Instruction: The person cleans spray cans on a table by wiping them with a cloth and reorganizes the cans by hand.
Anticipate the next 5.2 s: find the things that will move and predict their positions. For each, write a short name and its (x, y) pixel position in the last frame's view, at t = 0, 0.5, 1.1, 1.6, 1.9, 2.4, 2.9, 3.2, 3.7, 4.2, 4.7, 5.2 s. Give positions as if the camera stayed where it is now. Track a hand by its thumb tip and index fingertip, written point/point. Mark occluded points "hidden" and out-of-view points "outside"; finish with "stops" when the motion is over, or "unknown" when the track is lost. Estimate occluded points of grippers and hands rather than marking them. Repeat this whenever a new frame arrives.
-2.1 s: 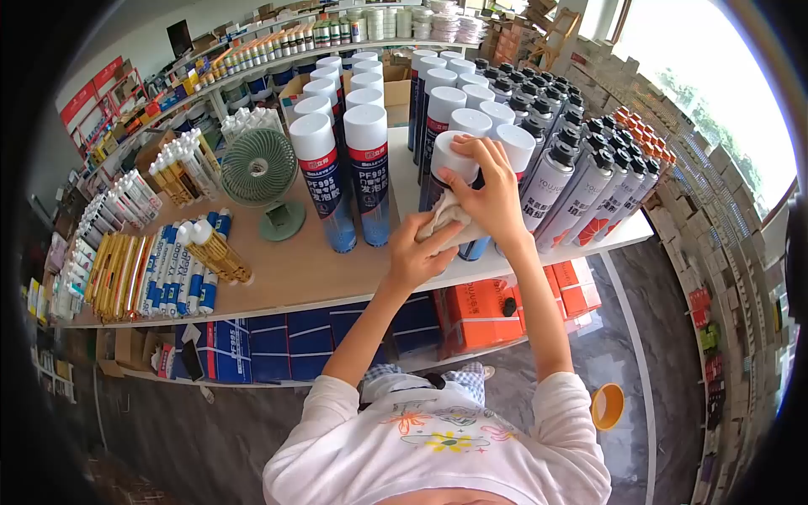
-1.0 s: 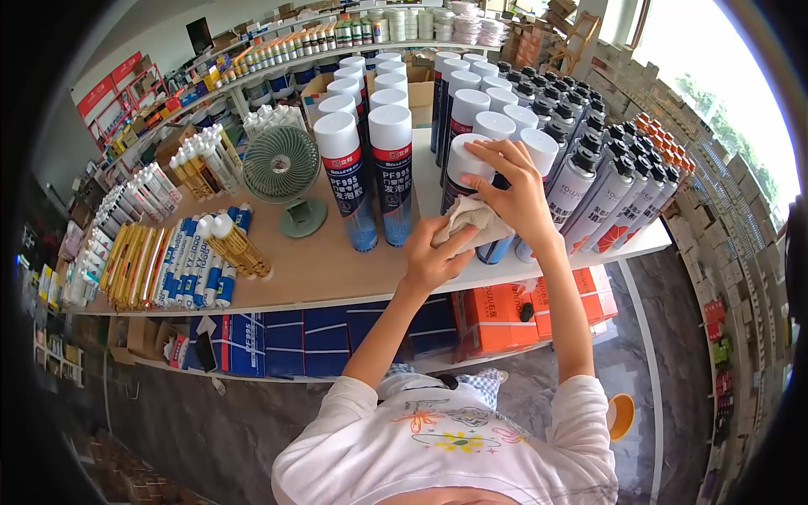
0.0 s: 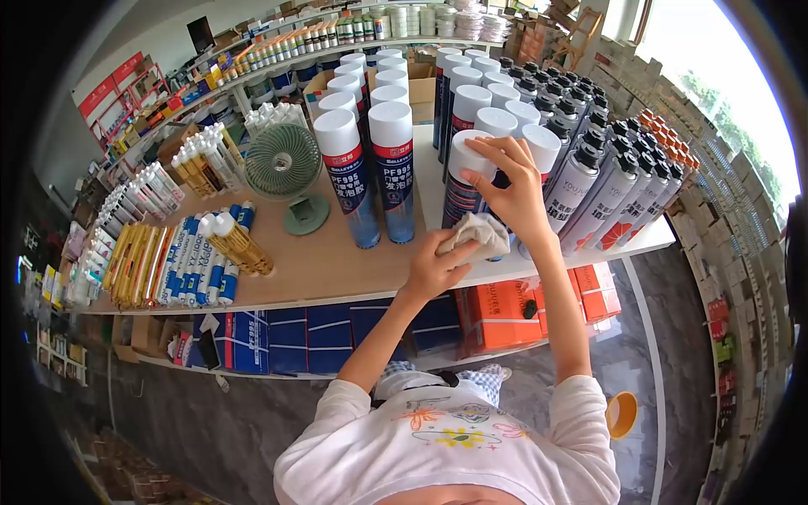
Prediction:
off-white cloth: (480, 235) (468, 260) (473, 247) (470, 254) (475, 231) (458, 269) (399, 257) (407, 254) (386, 264) stops
blue spray can with white cap: (463, 187) (467, 197) (469, 194) (468, 193) (463, 190) (463, 204) (464, 211) (468, 208) (465, 200) (457, 203) (457, 195) (445, 181)
left hand: (468, 264)/(480, 247) (462, 285)/(465, 265) (463, 271)/(471, 255) (461, 276)/(468, 260) (469, 256)/(475, 235) (446, 290)/(458, 276) (395, 269)/(401, 247) (416, 256)/(409, 224) (468, 254)/(435, 209) (453, 260)/(436, 205) (459, 254)/(435, 225) (451, 236)/(425, 210)
right hand: (467, 176)/(469, 142) (490, 180)/(479, 143) (487, 179)/(478, 145) (478, 176)/(474, 150) (472, 177)/(471, 150) (466, 173)/(471, 148) (465, 174)/(473, 145) (503, 199)/(514, 177) (472, 235)/(482, 221) (460, 247)/(473, 229) (461, 250)/(471, 226) (448, 254)/(460, 233)

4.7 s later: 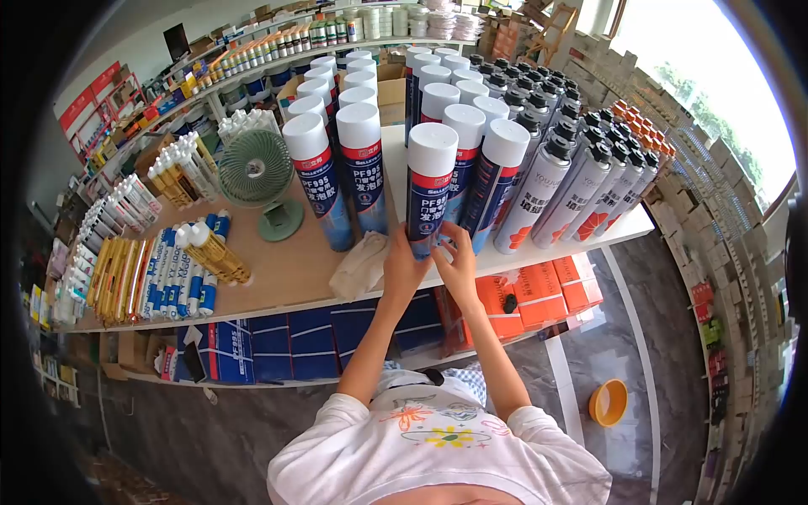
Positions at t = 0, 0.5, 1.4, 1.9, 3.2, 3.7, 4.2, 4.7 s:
blue spray can with white cap: (428, 193) (416, 180) (409, 158) (417, 162) (400, 142) (401, 123) (400, 115) (395, 106)
left hand: (433, 252)/(408, 225) (425, 234)/(397, 210) (419, 212)/(383, 183) (432, 130)/(423, 93) (408, 125)/(399, 84) (406, 107)/(403, 68) (403, 95)/(401, 67) (395, 92)/(395, 60)
right hand: (435, 247)/(444, 223) (422, 252)/(433, 232) (423, 244)/(425, 235) (422, 230)/(416, 230) (397, 213)/(397, 213) (396, 199)/(393, 195) (390, 191)/(394, 189) (385, 187)/(393, 184)

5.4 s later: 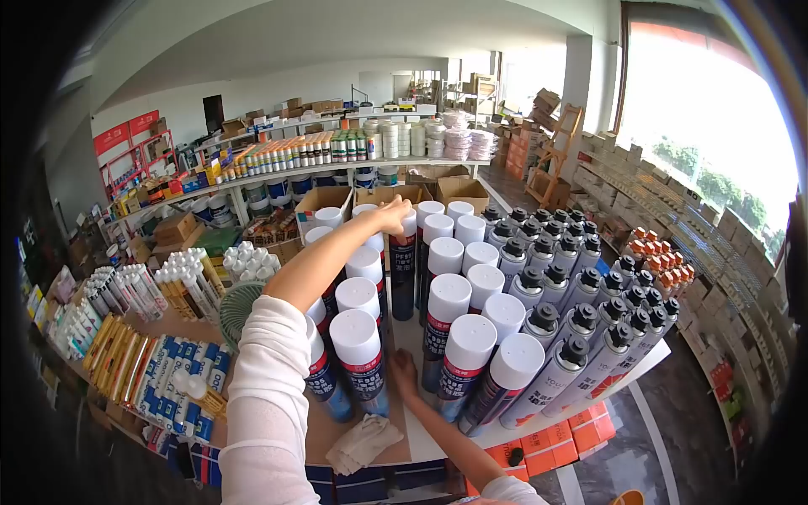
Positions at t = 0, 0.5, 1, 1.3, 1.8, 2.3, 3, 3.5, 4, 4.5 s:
off-white cloth: (364, 444) (364, 444) (364, 444) (364, 444) (364, 444) (364, 444) (364, 444) (364, 444) (375, 435) (377, 419)
blue spray can with white cap: (403, 263) (403, 262) (403, 260) (403, 261) (395, 305) stops
blue spray can with white cap: (461, 369) (461, 369) (461, 369) (461, 369) (461, 369) (459, 364) (444, 393) (440, 405) (436, 412) (437, 420)
left hand: (401, 245)/(407, 210) (402, 246)/(405, 213) (398, 239)/(402, 209) (406, 241)/(402, 194) (454, 298)/(460, 241) (467, 403)/(440, 364) (451, 431)/(422, 401) (440, 449)/(395, 413) (375, 449)/(362, 425) (366, 442)/(365, 419)
right hand: (388, 358)/(398, 349) (388, 365)/(403, 354) (393, 366)/(409, 355) (390, 372)/(403, 359) (392, 394)/(400, 377) (428, 429)/(430, 418) (442, 447)/(460, 429) (433, 452)/(461, 425) (426, 440)/(472, 405) (420, 415)/(455, 382)

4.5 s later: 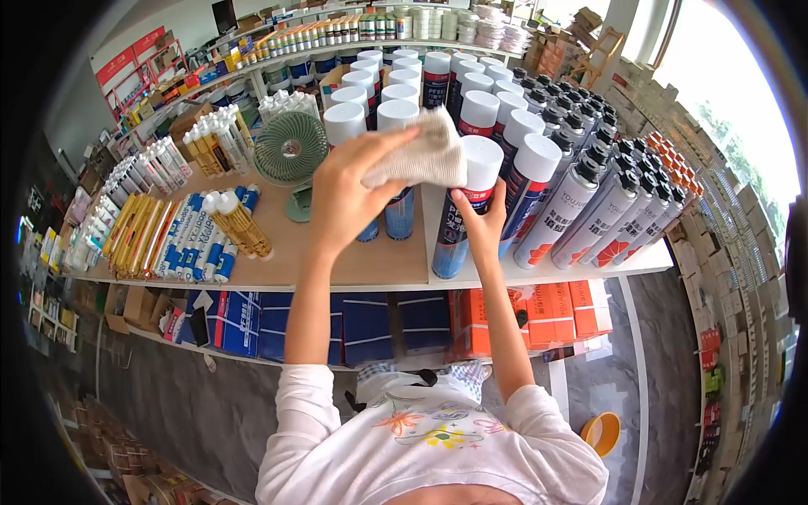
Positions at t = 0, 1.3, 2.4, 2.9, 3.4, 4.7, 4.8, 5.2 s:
off-white cloth: (422, 151) (477, 119) (442, 164) (440, 153) (434, 177) (446, 139) (444, 171) (457, 140)
blue spray can with white cap: (465, 206) (463, 205) (468, 204) (462, 205) (460, 204) (468, 195) (471, 191) (478, 196)
left hand: (407, 181)/(416, 131) (466, 132)/(475, 103) (444, 166)/(441, 147) (434, 160)/(440, 149) (444, 154)/(454, 149) (449, 160)/(441, 127) (447, 185)/(439, 154) (456, 162)/(450, 130)
right hand: (451, 191)/(483, 173) (443, 201)/(477, 185) (442, 204)/(482, 188) (442, 206)/(476, 186) (438, 208)/(471, 183) (438, 208)/(484, 187) (442, 209)/(490, 188) (452, 222)/(498, 195)

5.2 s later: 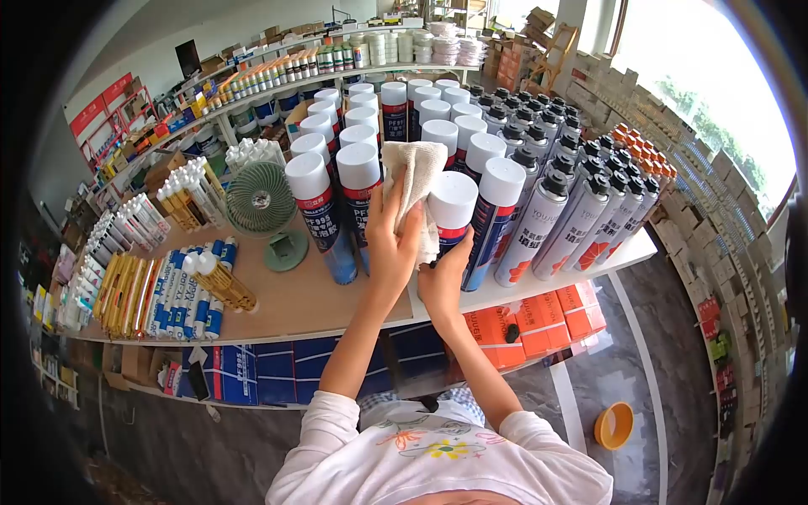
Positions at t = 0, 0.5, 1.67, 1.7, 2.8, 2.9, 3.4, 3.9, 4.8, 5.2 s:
off-white cloth: (417, 179) (410, 202) (445, 200) (448, 204) (434, 249) (432, 251) (436, 253) (436, 246) (400, 240) (395, 208)
blue spray can with white cap: (448, 227) (445, 233) (445, 255) (445, 256) (428, 211) (426, 211) (437, 216) (437, 210) (435, 238) (433, 240)
left hand: (418, 204)/(408, 172) (415, 218)/(407, 190) (435, 230)/(438, 223) (442, 229)/(444, 226) (421, 273)/(430, 266) (419, 275)/(429, 265) (424, 278)/(420, 274) (425, 276)/(421, 273) (402, 262)/(393, 249) (389, 219)/(386, 199)
right hand: (425, 258)/(467, 224) (438, 253)/(464, 214) (418, 246)/(460, 230) (418, 244)/(461, 229) (426, 259)/(444, 230) (420, 264)/(431, 235) (413, 265)/(427, 237) (410, 266)/(425, 239) (407, 269)/(442, 244) (410, 267)/(441, 245)

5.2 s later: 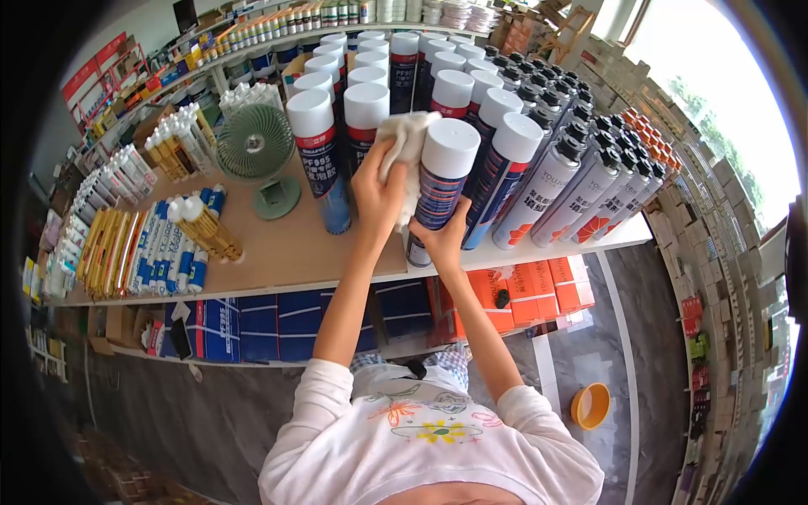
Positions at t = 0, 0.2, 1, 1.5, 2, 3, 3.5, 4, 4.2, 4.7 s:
off-white cloth: (404, 151) (403, 173) (437, 191) (373, 190) (371, 199) (453, 155) (408, 211) (374, 227) (374, 232) (375, 236)
blue spray can with white cap: (438, 191) (439, 188) (439, 151) (434, 188) (438, 189) (433, 217) (437, 179) (436, 187) stops
left hand: (396, 163)/(395, 142) (406, 200)/(401, 177) (422, 225)/(421, 217) (372, 218)/(368, 200) (369, 222)/(365, 206) (442, 195)/(447, 186) (398, 231)/(403, 226) (374, 247)/(370, 240) (375, 252)/(371, 244) (374, 256)/(370, 247)
right hand: (411, 217)/(447, 197) (407, 213)/(448, 195) (411, 212)/(432, 190) (408, 213)/(461, 192) (418, 199)/(494, 159) (410, 216)/(445, 186) (406, 211)/(445, 189) (440, 194)/(489, 153) (441, 202)/(482, 160) (432, 193)/(482, 150)

